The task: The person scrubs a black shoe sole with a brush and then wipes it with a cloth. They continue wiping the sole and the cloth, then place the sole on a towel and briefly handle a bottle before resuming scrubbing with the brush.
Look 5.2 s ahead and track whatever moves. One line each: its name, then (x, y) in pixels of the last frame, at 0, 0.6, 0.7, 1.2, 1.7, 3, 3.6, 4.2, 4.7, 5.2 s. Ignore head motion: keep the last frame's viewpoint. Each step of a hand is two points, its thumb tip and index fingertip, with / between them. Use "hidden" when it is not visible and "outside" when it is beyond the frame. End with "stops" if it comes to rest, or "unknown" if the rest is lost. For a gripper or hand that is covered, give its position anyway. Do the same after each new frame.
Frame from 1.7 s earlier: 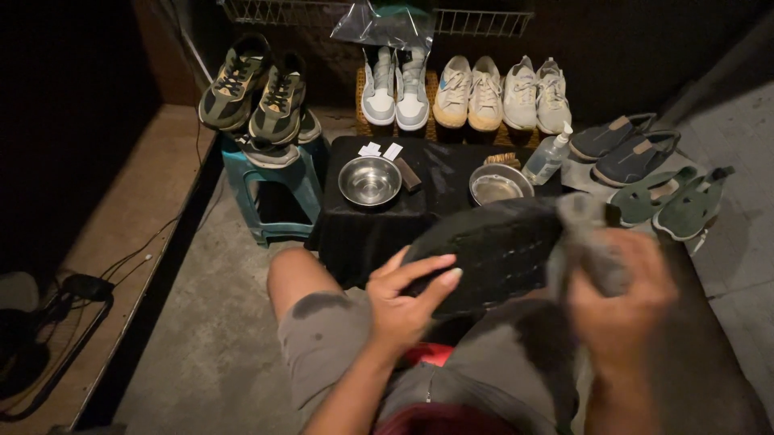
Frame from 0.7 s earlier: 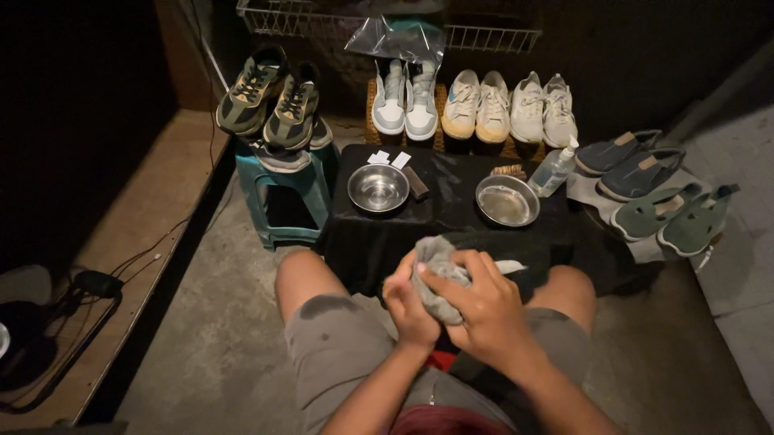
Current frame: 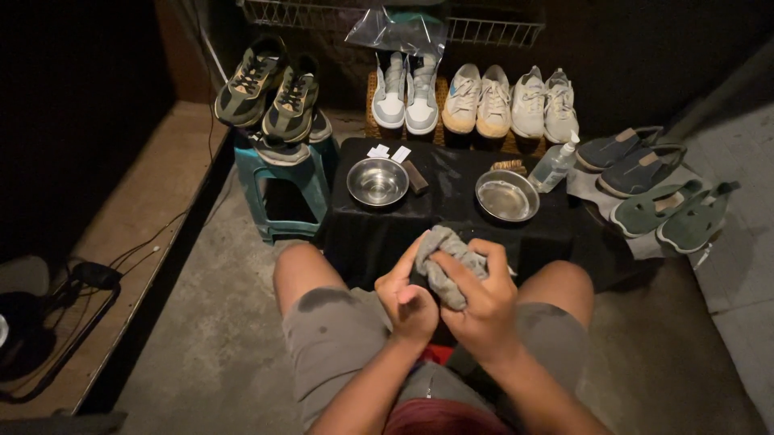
black slide sandal: (453, 284) (449, 275) (444, 279) (436, 264) (449, 270) (454, 246) (443, 252) (454, 278) (456, 258) (447, 227)
gray cloth: (447, 263) (450, 249) (444, 254) (467, 256) (481, 265) (454, 284) (499, 258) (530, 286) (523, 273) (470, 262)
left hand: (406, 298)/(427, 236) (430, 273)/(421, 221) (420, 263)/(411, 213) (429, 242)/(401, 214) (441, 245)/(436, 233) (380, 228)/(374, 218) (371, 221)/(365, 210) (406, 206)/(394, 202) (419, 216)/(382, 190) (425, 220)/(424, 219)
right hand: (437, 282)/(439, 254) (459, 268)/(440, 241) (452, 277)/(431, 246) (476, 285)/(452, 240) (481, 292)/(470, 246) (459, 318)/(442, 281) (497, 294)/(490, 247) (503, 286)/(483, 244) (504, 248)/(506, 243) (475, 301)/(475, 244)

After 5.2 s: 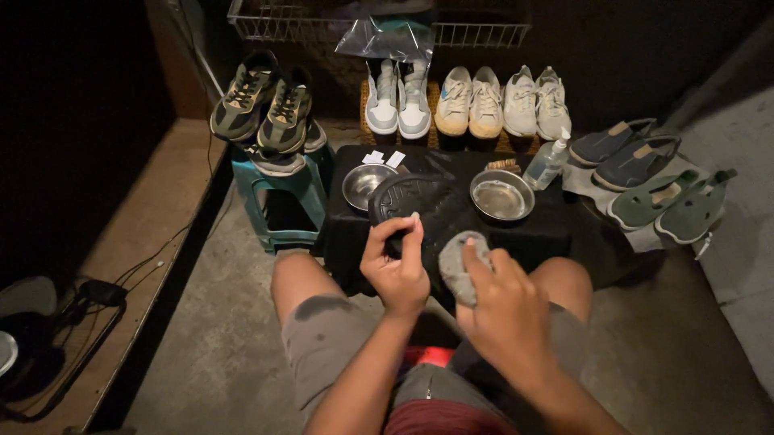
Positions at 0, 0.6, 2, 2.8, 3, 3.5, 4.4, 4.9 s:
black slide sandal: (435, 230) (435, 231) (414, 227) (414, 227) (397, 199) (401, 239) (414, 245) (394, 238)
gray cloth: (462, 263) (443, 282) (413, 287) (467, 196) (416, 221) (483, 238) (477, 252) (433, 279)
left hand: (414, 224)/(413, 223) (405, 218)/(402, 222) (393, 209)/(386, 205) (385, 191)/(371, 184) (379, 194)/(366, 191) (354, 198)/(335, 196) (381, 210)/(369, 209) (359, 213)/(345, 213)
right hand: (470, 302)/(467, 245) (449, 315)/(439, 257) (420, 305)/(405, 272) (470, 216)/(473, 177) (429, 261)/(403, 215) (478, 238)/(484, 219) (484, 267)/(479, 245) (451, 306)/(428, 278)

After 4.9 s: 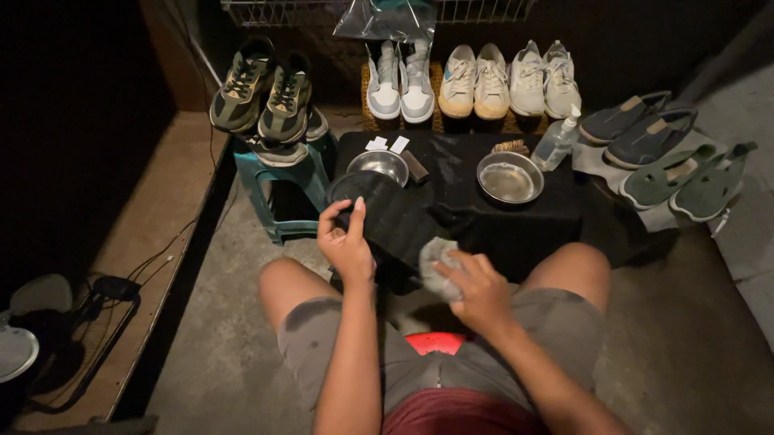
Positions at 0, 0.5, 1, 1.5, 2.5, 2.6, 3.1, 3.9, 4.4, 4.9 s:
black slide sandal: (399, 227) (398, 218) (417, 253) (397, 234) (411, 254) (422, 259) (390, 236) (380, 237) (393, 230) (405, 240)
gray cloth: (440, 267) (428, 236) (437, 212) (445, 280) (469, 245) (458, 229) (455, 266) (457, 264) (449, 262) (492, 264)
left hand: (362, 203)/(349, 203) (390, 212)/(393, 205) (404, 208)/(395, 202) (360, 199)/(350, 198) (365, 206)/(349, 200) (401, 209)/(388, 201) (326, 205)/(311, 205) (311, 213)/(301, 212) (333, 209)/(323, 207) (330, 212)/(317, 208)
right hand: (459, 293)/(435, 267) (440, 267)/(412, 232) (451, 242)/(434, 204) (460, 312)/(435, 282) (481, 268)/(466, 235) (471, 257)/(456, 217) (469, 296)/(446, 267) (473, 297)/(454, 256) (452, 303)/(440, 252) (485, 249)/(487, 244)

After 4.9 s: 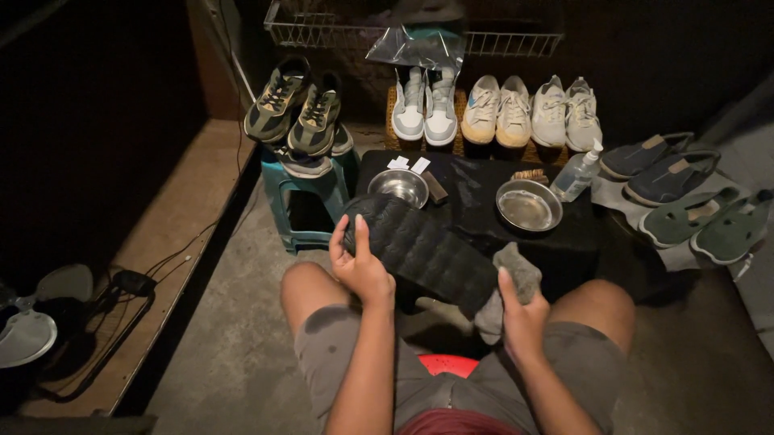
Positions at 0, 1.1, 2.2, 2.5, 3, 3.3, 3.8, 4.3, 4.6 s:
black slide sandal: (426, 256) (451, 245) (454, 248) (466, 246) (460, 237) (453, 244) (437, 245) (433, 240) (448, 243)
gray cloth: (510, 288) (537, 255) (503, 254) (480, 268) (467, 271) (514, 249) (506, 251) (503, 256) (479, 268)
left hand: (357, 223)/(344, 219) (403, 216)/(366, 223) (441, 254)/(378, 249) (457, 266)/(404, 255) (432, 256)/(390, 244) (418, 253)/(377, 241) (401, 253)/(361, 245) (403, 251)/(360, 234) (408, 254)/(367, 242)
right hand: (504, 273)/(506, 268) (506, 272)/(537, 241) (497, 274)/(494, 250) (465, 282)/(469, 258) (458, 287)/(451, 263) (505, 271)/(506, 241) (501, 268)/(499, 246) (500, 275)/(492, 258) (472, 292)/(466, 273)

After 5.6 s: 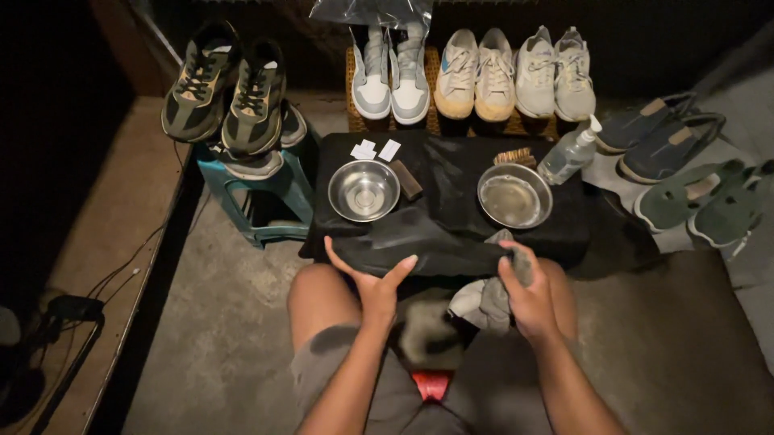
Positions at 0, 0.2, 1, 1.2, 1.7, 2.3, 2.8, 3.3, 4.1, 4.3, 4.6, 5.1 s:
black slide sandal: (421, 250) (399, 224) (375, 189) (382, 189) (384, 184) (393, 195) (390, 192) (415, 158) (381, 136) (363, 140) (344, 152) (338, 148)
gray cloth: (490, 296) (491, 263) (467, 166) (461, 162) (420, 131) (455, 146) (501, 220) (483, 253) (435, 190) (422, 202) (413, 208) (406, 202)
left hand: (417, 258)/(331, 237) (385, 239)/(329, 221) (377, 233)/(314, 231) (382, 233)/(318, 234) (386, 232)/(324, 226) (393, 237)/(330, 230) (391, 230)/(327, 203) (400, 152)/(371, 145) (394, 179)/(385, 181) (346, 199)/(333, 189) (341, 207)/(331, 204) (338, 209)/(336, 207)
right hand: (503, 259)/(504, 244) (510, 223)/(503, 211) (477, 158)/(478, 144) (468, 148)/(469, 142) (425, 126)/(423, 119) (461, 130)/(461, 113) (491, 214)/(480, 207) (458, 272)/(457, 202) (409, 207)/(438, 173) (393, 211)/(421, 175) (376, 221)/(407, 181) (371, 221)/(408, 176)

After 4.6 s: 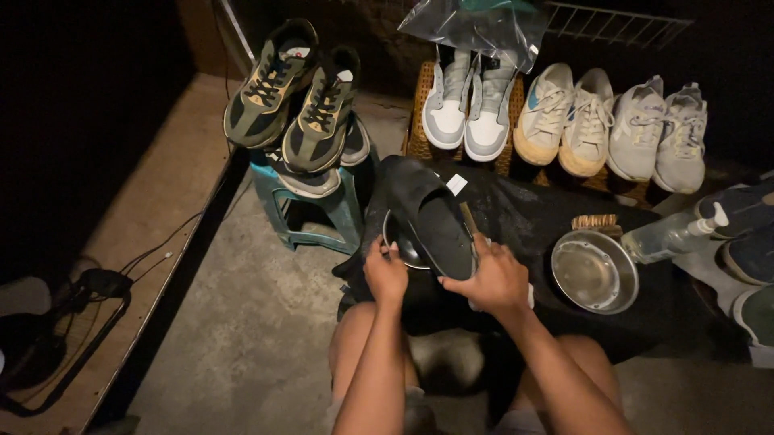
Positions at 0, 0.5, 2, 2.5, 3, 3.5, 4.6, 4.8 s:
black slide sandal: (428, 217) (427, 219) (431, 250) stops
gray cloth: (479, 272) (475, 268) (545, 320) (544, 396) (553, 383) (528, 359) outside (469, 423)
left hand: (392, 244)/(382, 237) (388, 244)/(385, 240) (393, 242)/(379, 236) (517, 377)/(489, 359) (467, 359)/(469, 338) (440, 313)/(431, 300) (392, 418)/(364, 409) (391, 372)/(361, 372)
right hand: (436, 281)/(476, 237) (433, 284)/(481, 235) (556, 304)/(568, 270) (585, 367)/(553, 336) (599, 409)/(615, 416) (636, 371)/(669, 358) outside (563, 414)/outside

